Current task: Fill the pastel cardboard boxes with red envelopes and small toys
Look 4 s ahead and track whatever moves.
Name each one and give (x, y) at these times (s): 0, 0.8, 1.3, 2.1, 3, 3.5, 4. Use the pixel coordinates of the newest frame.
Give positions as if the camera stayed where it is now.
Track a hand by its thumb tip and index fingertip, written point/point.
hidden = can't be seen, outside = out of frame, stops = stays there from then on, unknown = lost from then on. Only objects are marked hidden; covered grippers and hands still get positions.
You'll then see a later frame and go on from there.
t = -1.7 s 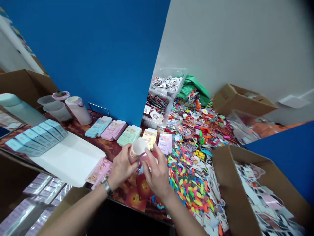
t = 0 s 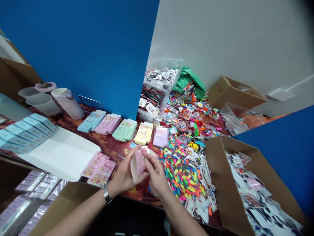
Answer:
pink cardboard box: (138, 165) (135, 195) (139, 170) (130, 160) (137, 165) (144, 168) (147, 169)
red envelope: hidden hidden hidden (144, 174) (149, 159) (145, 165) (146, 166)
left hand: (144, 171)/(138, 146) (135, 162)/(136, 155) (142, 182)/(134, 156) (133, 168)/(127, 150) (139, 172)/(134, 155) (145, 175)/(139, 158) (146, 176)/(141, 159)
right hand: (147, 159)/(144, 151) (140, 178)/(139, 166) (146, 170)/(147, 174) (143, 184)/(140, 163) (162, 159)/(160, 154) (188, 149)/(187, 146) (189, 154)/(186, 153)

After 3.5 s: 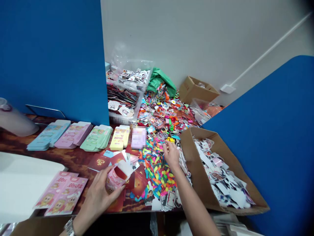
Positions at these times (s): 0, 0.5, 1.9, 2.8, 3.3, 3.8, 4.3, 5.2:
pink cardboard box: (118, 176) (121, 176) (129, 174) (129, 173) (129, 173) (135, 160) (99, 162) (67, 172)
red envelope: (121, 172) (123, 173) (131, 170) (131, 170) (131, 169) (136, 157) hidden hidden
small keychain toy in clear wrapper: hidden hidden hidden (169, 123) (161, 130) (131, 142) (119, 164) (90, 170)
left hand: (121, 183)/(113, 167) (123, 184)/(116, 167) (130, 180)/(125, 164) (130, 179)/(125, 164) (131, 181)/(125, 164) (135, 175)/(138, 153) (92, 158)/(106, 148) (61, 170)/(83, 156)
right hand: (163, 146)/(163, 143) (164, 150)/(162, 149) (162, 138)/(159, 136) (168, 125)/(167, 126) (164, 125)/(163, 126) (133, 142)/(133, 138) (130, 165)/(131, 158) (94, 180)/(102, 173)

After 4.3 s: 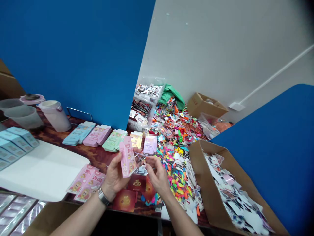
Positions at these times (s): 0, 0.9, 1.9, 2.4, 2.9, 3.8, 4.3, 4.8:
pink cardboard box: (128, 157) (98, 160) (133, 174) (147, 195) (147, 216) (142, 178) (140, 179) (143, 174)
red envelope: hidden hidden hidden hidden (151, 206) (144, 175) hidden hidden
small keychain toy in clear wrapper: (141, 162) (119, 163) (148, 171) (159, 186) (160, 179) (164, 168) (155, 167) hidden
left hand: (125, 152)/(133, 146) (102, 158)/(114, 151) (132, 170)/(137, 163) (147, 187)/(155, 177) outside/(155, 199) (144, 187)/(140, 168) (143, 185)/(140, 167) (144, 182)/(138, 160)
right hand: (148, 165)/(148, 159) (122, 171)/(125, 168) (182, 142)/(182, 137) (164, 177)/(154, 173) (147, 194)/(145, 180) (166, 164)/(164, 163) (154, 171)/(151, 160) (157, 175)/(152, 170)

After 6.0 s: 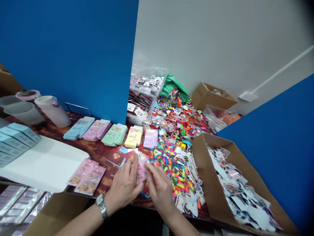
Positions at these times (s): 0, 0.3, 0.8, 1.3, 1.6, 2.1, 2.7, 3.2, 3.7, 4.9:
pink cardboard box: (141, 169) (138, 176) (131, 177) (101, 177) (98, 184) stops
pink cardboard box: hidden hidden hidden (95, 127) (95, 127) (98, 125) (102, 125) (136, 161) (136, 169) (125, 166)
left hand: (140, 177)/(138, 155) (137, 182)/(134, 157) (131, 183)/(128, 159) (113, 173)/(107, 156) (104, 129)/(92, 121) (104, 128)/(98, 124) (111, 132)/(96, 120) (134, 169)/(136, 151) (135, 175)/(135, 153) (133, 173)/(126, 149)
right hand: (148, 173)/(142, 163) (145, 177)/(147, 159) (137, 182)/(139, 164) (135, 183)/(136, 167) (136, 184)/(135, 170) (135, 185)/(135, 171) (136, 179)/(135, 164) (140, 170)/(135, 161) (143, 166)/(138, 164) (141, 182)/(142, 167)

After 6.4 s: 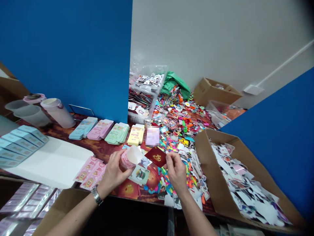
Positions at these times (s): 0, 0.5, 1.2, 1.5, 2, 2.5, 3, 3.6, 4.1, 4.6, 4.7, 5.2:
pink cardboard box: (130, 159) (140, 163) (143, 166) (143, 168) (144, 167) (148, 167) (146, 163) (145, 160) (147, 156) (141, 160) stops
red envelope: (156, 157) (145, 163) (144, 165) (144, 166) (146, 166) (147, 163) (148, 161) (147, 159) (149, 154) hidden hidden hidden
small dark trinket: hidden hidden hidden hidden (170, 150) (154, 165) hidden hidden hidden hidden hidden hidden
small yellow-orange toy: hidden hidden hidden hidden hidden hidden hidden (171, 128) (162, 135) (146, 154) hidden hidden
left hand: (131, 165)/(127, 150) (140, 170)/(137, 154) (142, 173)/(139, 156) (140, 174)/(139, 156) (143, 175)/(140, 158) (146, 173)/(146, 156) (147, 169)/(143, 154) (145, 167)/(141, 152) (148, 164)/(144, 149) (143, 167)/(140, 150) stops
right hand: (168, 156)/(165, 157) (153, 164)/(149, 158) (184, 148)/(183, 150) (188, 150)/(185, 150) (171, 150)/(168, 152) (157, 163)/(155, 165) (161, 146)/(158, 142) (170, 130)/(168, 129) (162, 137)/(159, 134) (149, 158)/(144, 151) (149, 157)/(145, 150) (152, 160)/(146, 152)

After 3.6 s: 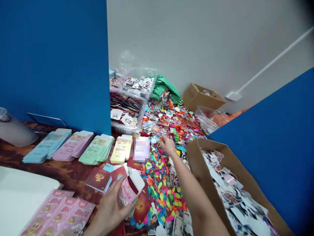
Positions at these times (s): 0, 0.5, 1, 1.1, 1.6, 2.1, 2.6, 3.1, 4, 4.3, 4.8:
pink cardboard box: (130, 188) (134, 182) (124, 192) (122, 194) (123, 200) (121, 207) (115, 203) (83, 226) (60, 217) (61, 229) (61, 229)
pink cardboard box: hidden hidden hidden hidden hidden hidden (68, 148) (68, 148) (68, 148) (68, 148) (77, 141)
red envelope: (133, 185) (137, 178) hidden hidden hidden hidden hidden hidden hidden hidden hidden
small yellow-orange toy: (161, 139) (152, 156) (130, 188) hidden hidden hidden hidden hidden hidden hidden hidden
left hand: (131, 197)/(126, 176) (134, 193)/(130, 171) (127, 200)/(124, 175) (127, 197)/(123, 173) (127, 203)/(122, 178) (126, 208)/(119, 180) (123, 207)/(112, 182) (92, 232)/(87, 198) (84, 213)/(86, 190) (78, 180)/(74, 162) (86, 145)/(70, 135)
right hand: (161, 141)/(159, 139) (151, 159)/(148, 153) (134, 193)/(128, 183) (135, 191)/(129, 182) (138, 197)/(130, 188) (132, 201)/(125, 197) (130, 207)/(121, 198) (114, 225)/(111, 225) (160, 167)/(164, 155) (139, 192)/(138, 181) (130, 203)/(127, 192)

